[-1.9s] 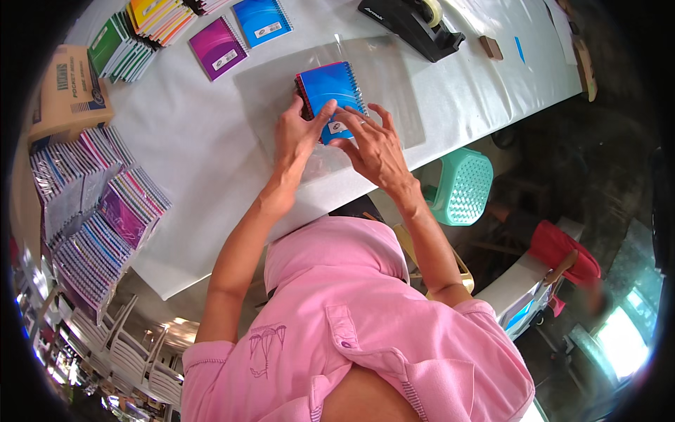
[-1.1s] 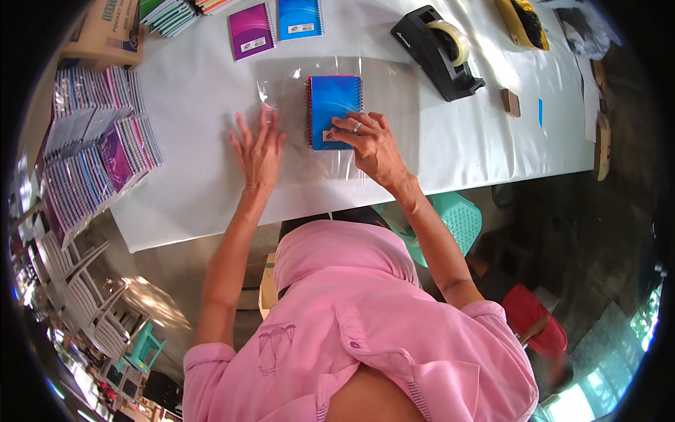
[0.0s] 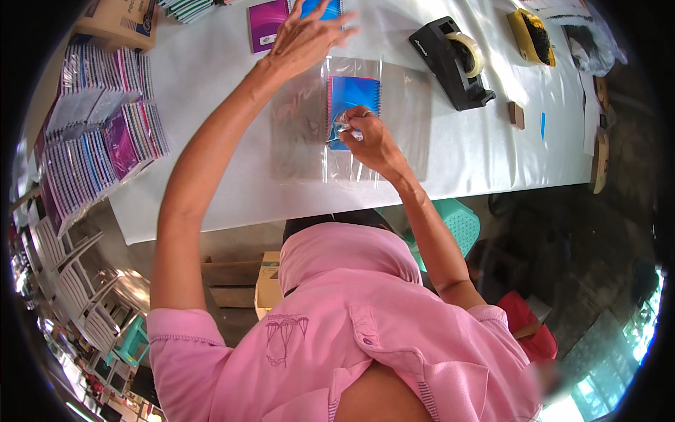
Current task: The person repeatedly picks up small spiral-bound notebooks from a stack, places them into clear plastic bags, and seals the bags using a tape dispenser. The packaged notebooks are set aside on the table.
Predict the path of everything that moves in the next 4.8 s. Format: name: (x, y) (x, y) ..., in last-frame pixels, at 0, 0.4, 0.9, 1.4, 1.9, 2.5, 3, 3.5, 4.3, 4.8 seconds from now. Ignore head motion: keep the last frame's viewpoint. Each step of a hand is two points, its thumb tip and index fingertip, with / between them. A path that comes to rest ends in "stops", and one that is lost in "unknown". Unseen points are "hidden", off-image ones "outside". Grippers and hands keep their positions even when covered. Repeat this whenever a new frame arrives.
clear plastic wrapping sheet: (348, 118) (349, 116) (357, 119) (361, 117) (361, 120) (357, 130) (358, 128) (362, 128) (356, 126) (357, 128)
left hand: (340, 43)/(340, 18) (337, 119)/(319, 99) (334, 106)/(368, 109) (342, 103)/(369, 103) (349, 106)/(372, 103) (345, 97)/(395, 60) (335, 99)/(389, 55) (336, 99)/(391, 53) (339, 102)/(382, 47) (360, 98)/(395, 52)
right hand: (347, 134)/(347, 133) (337, 135)/(344, 130) (340, 136)/(344, 129) (352, 153)/(348, 137) (365, 145)/(357, 128) (493, 88)/(496, 87) (481, 87)/(475, 76) (481, 89)/(477, 86) (441, 124)/(447, 119) (363, 112)/(364, 103)

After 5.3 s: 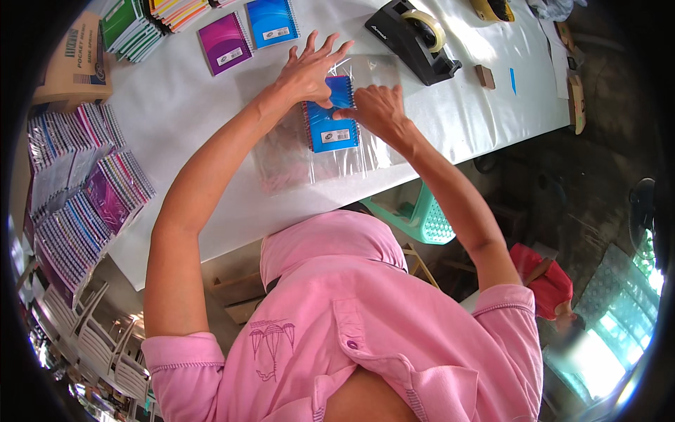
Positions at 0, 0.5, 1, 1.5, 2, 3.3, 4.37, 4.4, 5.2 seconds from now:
stack of spiral notebooks with blue front and purple back: (331, 114) (327, 113) (330, 120) (338, 103) (342, 99) (342, 111) (347, 112) (346, 113) (337, 116)
clear plastic wrapping sheet: (334, 124) (331, 123) (332, 117) (340, 103) (344, 101) (349, 109) (351, 110) (351, 111) (352, 119)
left hand: (319, 101)/(353, 44) (320, 100)/(343, 42) (320, 122)/(296, 90) (323, 133)/(298, 91) (326, 122)/(339, 101) (309, 133)/(347, 98) (320, 134)/(352, 101) (321, 134)/(352, 102) (314, 154)/(296, 40)
right hand: (333, 122)/(363, 113) (320, 117)/(354, 82) (341, 121)/(354, 83) (357, 142)/(374, 87) (347, 123)/(358, 106) (446, 59)/(447, 54) (352, 127)/(351, 142) (352, 128)/(351, 144) (330, 160)/(312, 114)

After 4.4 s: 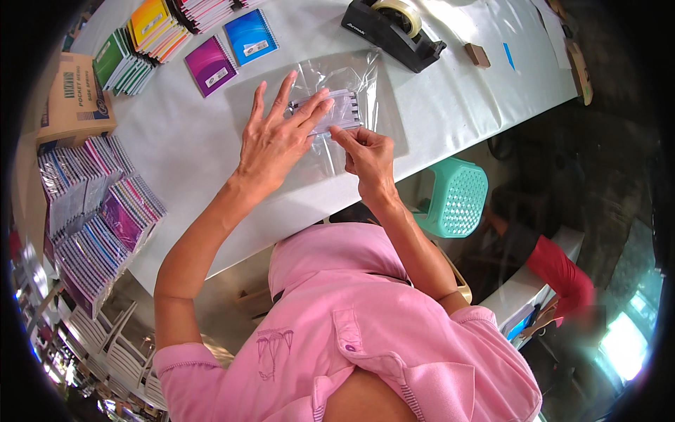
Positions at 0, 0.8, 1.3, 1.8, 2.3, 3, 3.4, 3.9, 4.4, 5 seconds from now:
stack of spiral notebooks with blue front and purple back: (326, 113) (307, 118) (303, 115) (307, 114) (308, 117) (308, 115) (307, 111) (310, 116) (311, 118) (296, 120)
clear plastic wrapping sheet: (330, 111) (323, 118) (307, 116) (309, 116) (309, 118) (308, 115) (307, 111) (310, 116) (313, 118) (300, 120)
left hand: (306, 139)/(328, 101) (288, 157)/(251, 55) (311, 146)/(273, 68) (286, 149)/(284, 118) (290, 151)/(274, 112) (293, 143)/(299, 124) (295, 124)/(299, 99) (290, 127)/(300, 109) (281, 140)/(313, 106) (272, 145)/(302, 108)
right hand: (333, 127)/(337, 143) (309, 161)/(293, 120) (339, 133)/(325, 93) (328, 149)/(328, 115) (328, 150)/(333, 107) (320, 146)/(320, 121) (316, 123)/(319, 108) (315, 116)/(309, 107) (444, 48)/(447, 42) (447, 65)/(446, 66)

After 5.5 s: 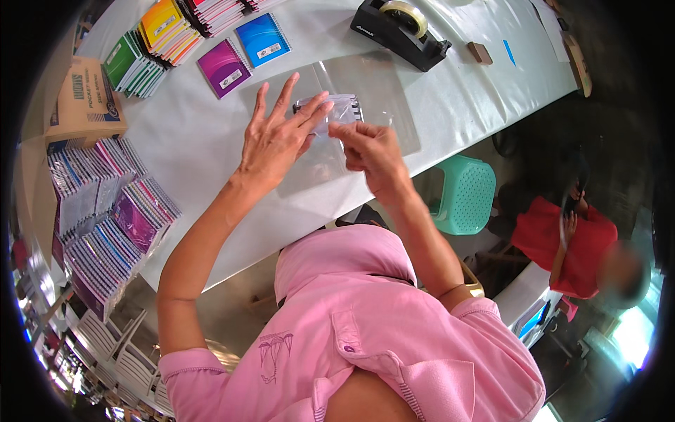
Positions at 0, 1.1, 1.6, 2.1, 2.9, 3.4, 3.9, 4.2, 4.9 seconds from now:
stack of spiral notebooks with blue front and purple back: (329, 113) (342, 119) (132, 220) stops
clear plastic wrapping sheet: (330, 113) (342, 119) (132, 220) stops
clear plastic wrapping sheet: hidden (319, 125) (335, 108) (328, 127) (299, 134) (306, 143) (305, 136) (305, 143) (305, 143)
purple spiral notebook: hidden outside outside outside outside outside outside (265, 29) (212, 57)
pink spiral notebook: hidden outside outside outside outside outside outside outside (237, 26)
left hand: (304, 135)/(328, 104) (302, 130)/(294, 107) (327, 136)/(321, 114) (321, 133)/(317, 109) (324, 112)/(320, 88) (334, 117)/(326, 91) (334, 98)/(310, 72) (262, 20)/(266, 12) (184, 62)/(229, 39)
right hand: (336, 124)/(339, 142) (354, 121)/(362, 100) (128, 236)/(134, 191) (316, 122)/(314, 106) outside outside outside (308, 10)/(311, 11) (220, 13)/(204, 19)

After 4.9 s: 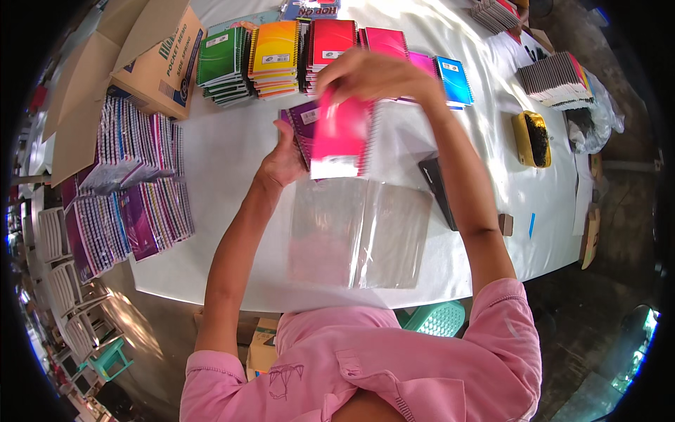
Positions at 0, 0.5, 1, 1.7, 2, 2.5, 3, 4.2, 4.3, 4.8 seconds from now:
purple spiral notebook: (302, 129) (269, 135) hidden hidden hidden hidden hidden hidden hidden hidden
pink spiral notebook: (343, 132) (300, 147) (267, 181) hidden hidden hidden hidden hidden hidden hidden
red spiral notebook: (333, 40) (315, 50) (256, 140) (225, 148) hidden hidden hidden hidden hidden hidden
yellow spiral notebook: (274, 46) (274, 46) (278, 46) (248, 141) (254, 168) (257, 156) (275, 160) hidden hidden hidden
green spiral notebook: (218, 56) (218, 56) (218, 56) (220, 53) (220, 146) (231, 153) (239, 160) hidden hidden hidden
green spiral notebook: hidden hidden hidden hidden (211, 60) (233, 54) (241, 129) (269, 110) (271, 111) (291, 106)
yellow spiral notebook: hidden hidden hidden (272, 48) (272, 48) (272, 48) (270, 48) (289, 110) (287, 104) (319, 101)
red spiral notebook: hidden hidden (336, 44) (336, 44) (336, 44) (336, 44) (336, 44) (292, 134) (301, 141) (326, 148)
pink spiral notebook: (386, 43) (386, 43) (386, 43) (386, 43) (386, 43) (386, 43) (386, 43) (386, 43) (386, 43) (369, 66)
left hand: (277, 118)/(324, 116) (276, 132)/(297, 132) (232, 153)/(249, 136) (217, 139)/(242, 127) (210, 148)/(235, 133) (217, 157)/(231, 144) (232, 140)/(249, 127) (266, 126)/(293, 116) (265, 132)/(297, 123) (281, 126)/(311, 118)
right hand: (336, 105)/(319, 96) (336, 55)/(320, 47) (288, 66)/(269, 56) (239, 68)/(220, 60) (251, 142)/(225, 156) (241, 38)/(245, 28) (268, 78)/(267, 55) (321, 100)/(303, 100) (317, 98)/(302, 97) (395, 59)/(387, 47)

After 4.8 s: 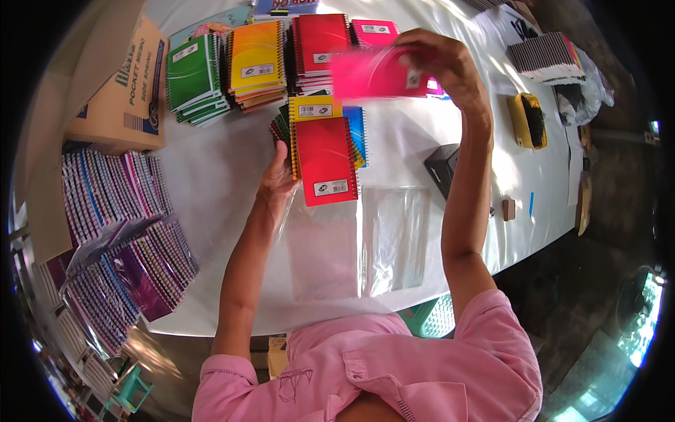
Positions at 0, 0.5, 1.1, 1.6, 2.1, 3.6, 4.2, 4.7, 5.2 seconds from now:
clear plastic wrapping sheet: (329, 245) (329, 245) (329, 245) (329, 245) (329, 245) (321, 256) (332, 252) (343, 259) (360, 262)
yellow spiral notebook: (313, 110) (373, 177) hidden hidden hidden hidden hidden hidden hidden
red spiral notebook: (326, 160) (346, 209) (365, 228) hidden hidden hidden hidden hidden hidden
pink spiral notebook: (380, 74) (337, 157) (339, 141) hidden hidden hidden hidden hidden hidden
blue spiral notebook: (458, 70) (462, 71) (365, 192) (393, 265) (378, 278) (364, 268) (437, 288) (455, 301) (391, 236)
left hand: (274, 144)/(305, 128) (303, 165)/(323, 155) (329, 177)/(335, 152) (381, 277)/(349, 192) (379, 294)/(346, 205) (334, 267)/(313, 238) (341, 257)/(351, 239) (347, 266)/(363, 241) (411, 326)/(434, 317)
right hand: (405, 61)/(395, 46) (460, 76)/(473, 83) (385, 146)/(371, 126) (385, 263)/(395, 219) (365, 277)/(384, 228) (359, 265)/(374, 225) (426, 280)/(456, 244) (443, 287)/(476, 245) (381, 230)/(395, 191)

